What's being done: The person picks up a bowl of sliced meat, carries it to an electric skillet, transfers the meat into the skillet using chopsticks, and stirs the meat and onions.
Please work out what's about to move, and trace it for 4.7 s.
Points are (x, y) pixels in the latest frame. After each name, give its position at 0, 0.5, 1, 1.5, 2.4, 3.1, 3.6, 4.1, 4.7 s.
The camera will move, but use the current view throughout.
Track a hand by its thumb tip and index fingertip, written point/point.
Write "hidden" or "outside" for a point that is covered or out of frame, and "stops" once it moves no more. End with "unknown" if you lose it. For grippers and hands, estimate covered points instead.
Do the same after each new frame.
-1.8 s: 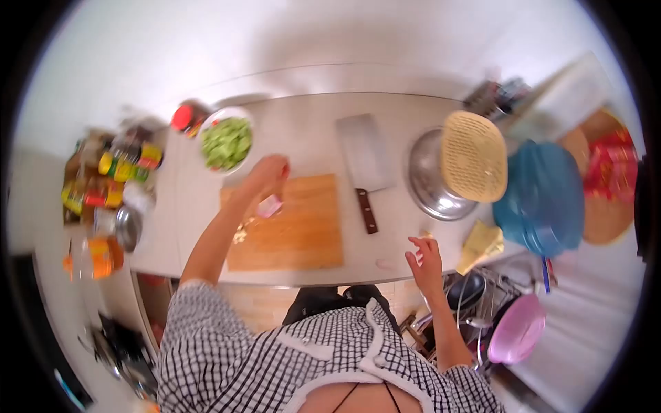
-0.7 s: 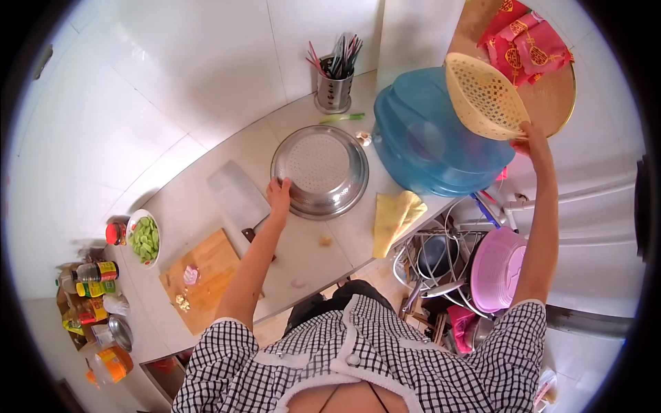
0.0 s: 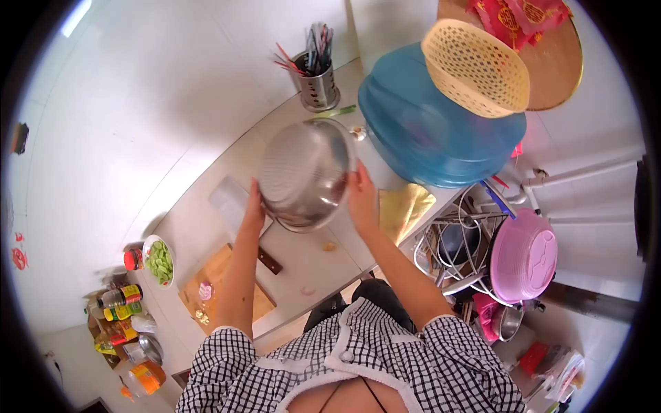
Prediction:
steel colander: (306, 173) (226, 175) (306, 175) (313, 177) stops
small steel bowl: hidden (325, 158) (378, 247) (321, 266) outside outside (396, 396) (343, 314) (294, 273)
sliced raw meat: hidden (324, 160) (376, 246) (318, 264) outside outside (397, 395) (343, 315) (295, 273)
left hand: (256, 179)/(267, 178) (225, 203)/(235, 192) (258, 205)/(262, 201) (257, 270)/(255, 248) outside outside outside/(385, 389) (336, 330)/(336, 325) (291, 291)/(293, 283)
right hand: (350, 173)/(352, 159) (338, 170)/(348, 166) (400, 256)/(394, 251) (350, 263)/(341, 257) (346, 412)/(345, 405) (419, 396)/(414, 394) (482, 340)/(483, 334) (472, 323)/(470, 317) (455, 317)/(454, 312)

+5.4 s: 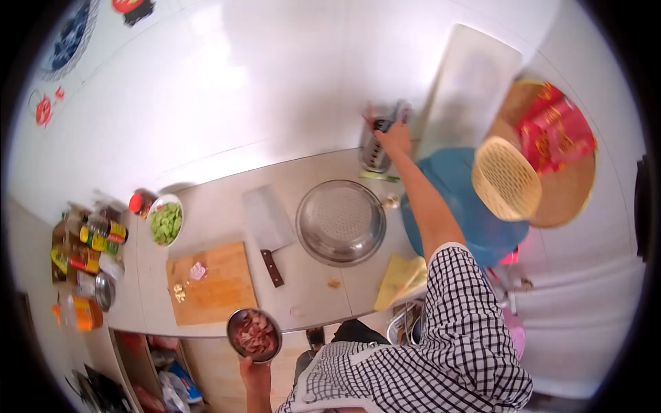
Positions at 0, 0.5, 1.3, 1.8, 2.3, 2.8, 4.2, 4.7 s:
small steel bowl: (254, 336) (249, 369) outside hidden hidden hidden hidden hidden
sliced raw meat: (254, 335) (248, 368) outside hidden hidden hidden hidden hidden
left hand: (252, 358)/(245, 333) (253, 391)/(243, 373) unknown
right hand: (380, 131)/(398, 122) (388, 108)/(395, 110) outside outside unknown

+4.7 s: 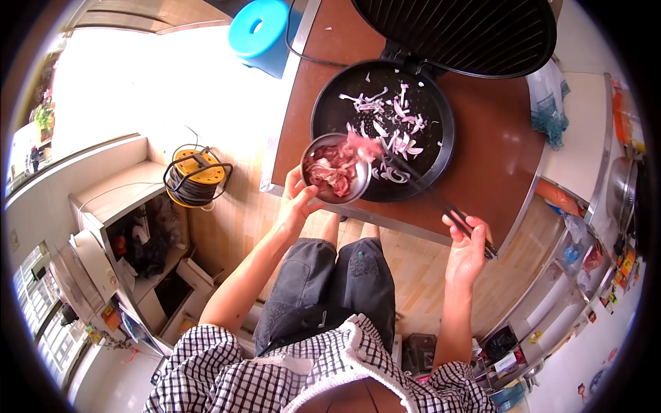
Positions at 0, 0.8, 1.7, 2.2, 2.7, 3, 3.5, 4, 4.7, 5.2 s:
small steel bowl: (336, 168) (322, 183) (359, 171) (349, 166) (355, 167) (359, 164) (357, 160) (336, 157) (367, 176) (370, 173)
pair of dark chopsticks: (434, 199) (425, 153) (416, 216) (453, 184) (417, 220) (423, 214) (433, 222) (455, 210) (416, 223) (423, 221)
sliced raw meat: (336, 168) (319, 181) (356, 164) (346, 163) (352, 161) (356, 161) (360, 152) (332, 148) (395, 120) (395, 120)
left hand: (315, 186)/(309, 167) (300, 202)/(297, 181) (336, 190)/(329, 160) (327, 184)/(321, 163) (331, 189)/(323, 156) (335, 187)/(325, 153) (344, 192)/(320, 150) (320, 180)/(307, 158) (346, 197)/(337, 160) (345, 196)/(337, 157)
right hand: (484, 227)/(467, 219) (451, 166)/(441, 163) (454, 237)/(441, 228) (482, 195)/(467, 188) (448, 236)/(434, 232) (473, 225)/(456, 226) (458, 245)/(451, 240) (490, 235)/(474, 229) (442, 243)/(431, 235) (461, 244)/(442, 227)

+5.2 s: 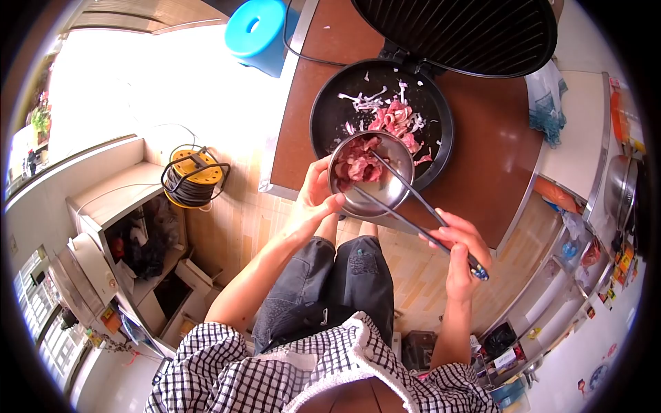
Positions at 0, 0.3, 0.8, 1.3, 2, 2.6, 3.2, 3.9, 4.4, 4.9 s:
small steel bowl: (371, 173) (376, 173) (370, 162) (372, 171) (336, 173) (333, 173) (319, 159) (349, 162) (343, 170) (344, 173)
pair of dark chopsticks: (424, 221) (431, 214) (442, 224) (437, 228) (413, 225) (400, 236) (458, 211) (435, 225) (439, 224) (412, 215)
left hand: (346, 196)/(337, 157) (355, 202)/(342, 157) (350, 188)/(333, 150) (350, 190)/(337, 159) (318, 197)/(303, 170) (318, 205)/(305, 164) (307, 183)/(290, 154) (331, 194)/(311, 150) (323, 187)/(309, 161) (323, 190)/(312, 168)
right hand: (462, 244)/(443, 227) (472, 215)/(452, 219) (485, 225)/(470, 229) (475, 224)/(463, 230) (451, 231)/(430, 232) (446, 241)/(431, 244) (486, 213)/(471, 210) (464, 236)/(448, 234) (475, 219)/(458, 223) (444, 218)/(426, 220)

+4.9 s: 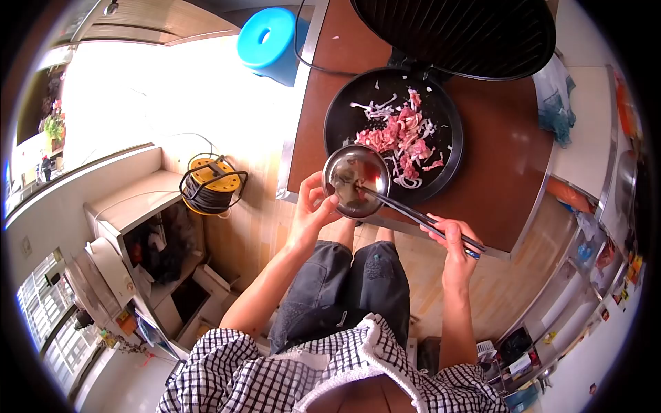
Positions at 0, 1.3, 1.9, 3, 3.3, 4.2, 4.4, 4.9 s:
small steel bowl: (356, 181) (340, 155) (357, 174) (350, 169) (350, 176) (526, 151) stops
pair of dark chopsticks: (421, 220) (424, 211) (402, 214) (429, 196) (449, 183) (559, 253) (542, 225) (420, 147)
left hand: (337, 197)/(326, 176) (320, 177)/(306, 157) (338, 191)/(328, 171) (327, 184)/(321, 166) (326, 188)/(323, 171) (518, 154)/(510, 140) (501, 184)/(490, 168) (289, 258)/(288, 253)
right hand: (452, 223)/(436, 225) (445, 222)/(434, 220) (401, 234)/(405, 228) (441, 204)/(436, 200) (468, 199)/(459, 196) (570, 280)/(565, 273) (558, 242)/(550, 233) (430, 150)/(427, 144)

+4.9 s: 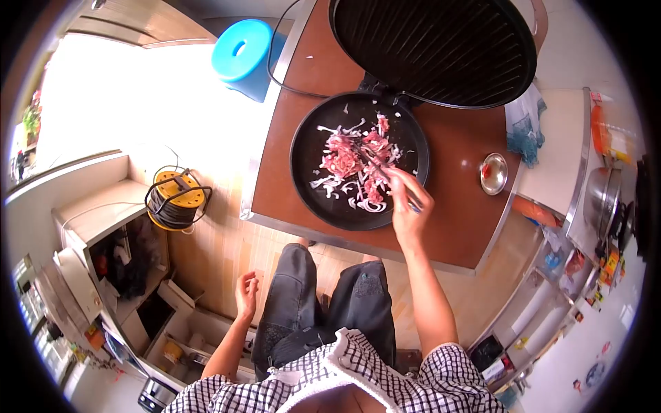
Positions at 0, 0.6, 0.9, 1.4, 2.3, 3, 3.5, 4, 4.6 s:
pair of dark chopsticks: (386, 176) (394, 176) (403, 190) (389, 216) (405, 229) (432, 229) (414, 240) (374, 232) (371, 244)
sliced raw meat: (358, 157) (358, 157) (362, 156) (364, 155) (366, 159) (374, 168) (385, 169) (368, 167) (368, 167)
left hand: (254, 279)/(253, 274) (234, 290)/(233, 286) (233, 287)/(233, 283) (233, 284)/(234, 280) (233, 284)/(233, 280) (235, 274)/(235, 267) (241, 267)/(241, 264) (238, 283)/(239, 279) (250, 266)/(252, 261)
right hand: (397, 179)/(393, 172) (409, 181)/(407, 176) (417, 195)/(411, 190) (402, 220)/(397, 216) (413, 229)/(407, 223) (439, 226)/(432, 221) (420, 238)/(413, 232) (383, 229)/(377, 224) (381, 242)/(377, 236)

